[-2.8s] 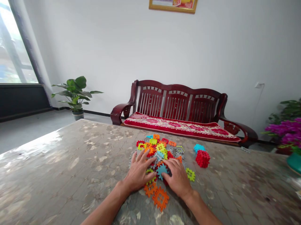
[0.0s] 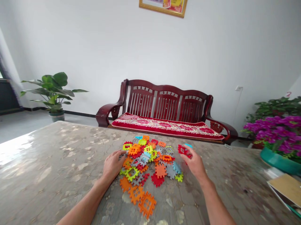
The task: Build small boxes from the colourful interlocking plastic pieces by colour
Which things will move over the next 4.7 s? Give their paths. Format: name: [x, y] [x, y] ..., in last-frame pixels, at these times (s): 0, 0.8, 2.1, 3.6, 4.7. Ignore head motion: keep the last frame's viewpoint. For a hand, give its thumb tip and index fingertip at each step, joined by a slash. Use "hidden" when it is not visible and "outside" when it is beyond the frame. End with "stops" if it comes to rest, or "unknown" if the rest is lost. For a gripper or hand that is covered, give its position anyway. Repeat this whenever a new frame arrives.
red plastic frame piece: [184, 151] [191, 154] [191, 154] [191, 154] hidden
red plastic window piece: [142, 168] [142, 168] [142, 168] [150, 162] [192, 153]
right hand: [182, 154]/[184, 146] [195, 154]/[194, 145] [146, 183]/[143, 176] [151, 166]/[151, 157] [195, 153]/[200, 145]

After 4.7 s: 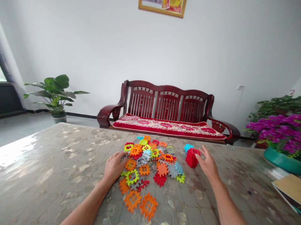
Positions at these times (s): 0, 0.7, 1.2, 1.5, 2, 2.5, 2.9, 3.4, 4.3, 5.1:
red interlocking plastic piece: [155, 142] [155, 142] [155, 142] [155, 142] [154, 143] [154, 144] [152, 144] [163, 151] [167, 155] [194, 152]
right hand: [197, 153]/[202, 145] [160, 156]/[157, 147] [152, 153]/[150, 155] [160, 143]/[155, 141] [157, 145]/[154, 141] [154, 150]/[153, 143] [153, 151]/[151, 143] [161, 146]/[158, 145] [166, 160]/[165, 149] [196, 153]/[196, 145]

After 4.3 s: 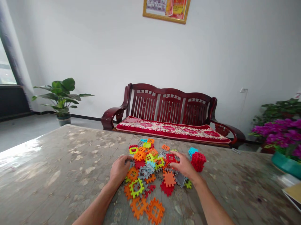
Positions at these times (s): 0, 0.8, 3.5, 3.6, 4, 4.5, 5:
red interlocking plastic piece: [172, 159] [199, 156] [198, 155] stops
right hand: [172, 163]/[170, 152] [201, 157]/[201, 148] [204, 162]/[203, 154] [202, 166]/[204, 155] [197, 168]/[197, 157] [197, 170]/[196, 160] [193, 169]/[196, 159]

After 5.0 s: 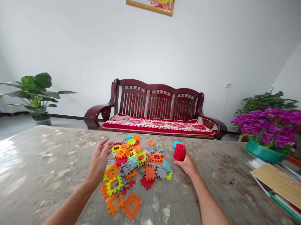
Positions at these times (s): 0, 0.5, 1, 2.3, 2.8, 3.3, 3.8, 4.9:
solid red plastic tile: [147, 182] [147, 182] [147, 182] [144, 180] [144, 177] [156, 168] [155, 176] [144, 179]
left hand: [110, 143]/[109, 139] [92, 160]/[92, 153] [97, 161]/[102, 157] [99, 161]/[104, 158] stops
right hand: [176, 162]/[180, 152] [178, 161]/[187, 149] [187, 156]/[188, 152] [145, 185]/[145, 188] [143, 185]/[139, 188] [167, 160]/[167, 157] [155, 184]/[153, 164] [143, 189]/[141, 172]

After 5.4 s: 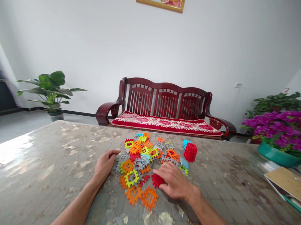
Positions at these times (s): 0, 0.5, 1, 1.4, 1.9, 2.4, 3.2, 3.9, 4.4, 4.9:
solid red plastic tile: [158, 180] [158, 175] [161, 181] [160, 182] [178, 153] [192, 145] [192, 148] stops
right hand: [161, 187]/[153, 173] [161, 184]/[154, 170] [166, 186]/[158, 173] [166, 187]/[157, 177] [184, 158]/[178, 142] [196, 146]/[192, 135] [164, 174]/[158, 172] [152, 166]/[144, 167] [140, 158]/[140, 159] [134, 162]/[134, 153]

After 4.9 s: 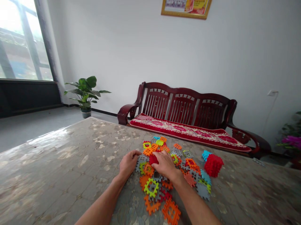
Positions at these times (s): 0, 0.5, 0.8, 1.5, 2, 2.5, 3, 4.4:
red plastic square piece: [154, 159] [162, 163] [206, 153] [216, 160] stops
red plastic lattice piece: hidden hidden hidden [158, 154] [158, 154] [157, 154] [157, 153] [178, 164]
right hand: [152, 165]/[152, 156] [164, 168]/[162, 154] [204, 156]/[202, 145] [219, 158]/[215, 149] [175, 159]/[171, 153] [150, 160]/[144, 155] [159, 156]/[157, 153] [181, 172]/[173, 158]

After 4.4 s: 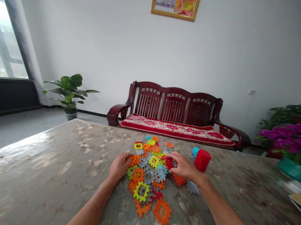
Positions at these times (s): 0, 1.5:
red plastic lattice piece: [169, 162] [204, 154]
right hand: [172, 170]/[165, 157] [159, 145]/[159, 138]

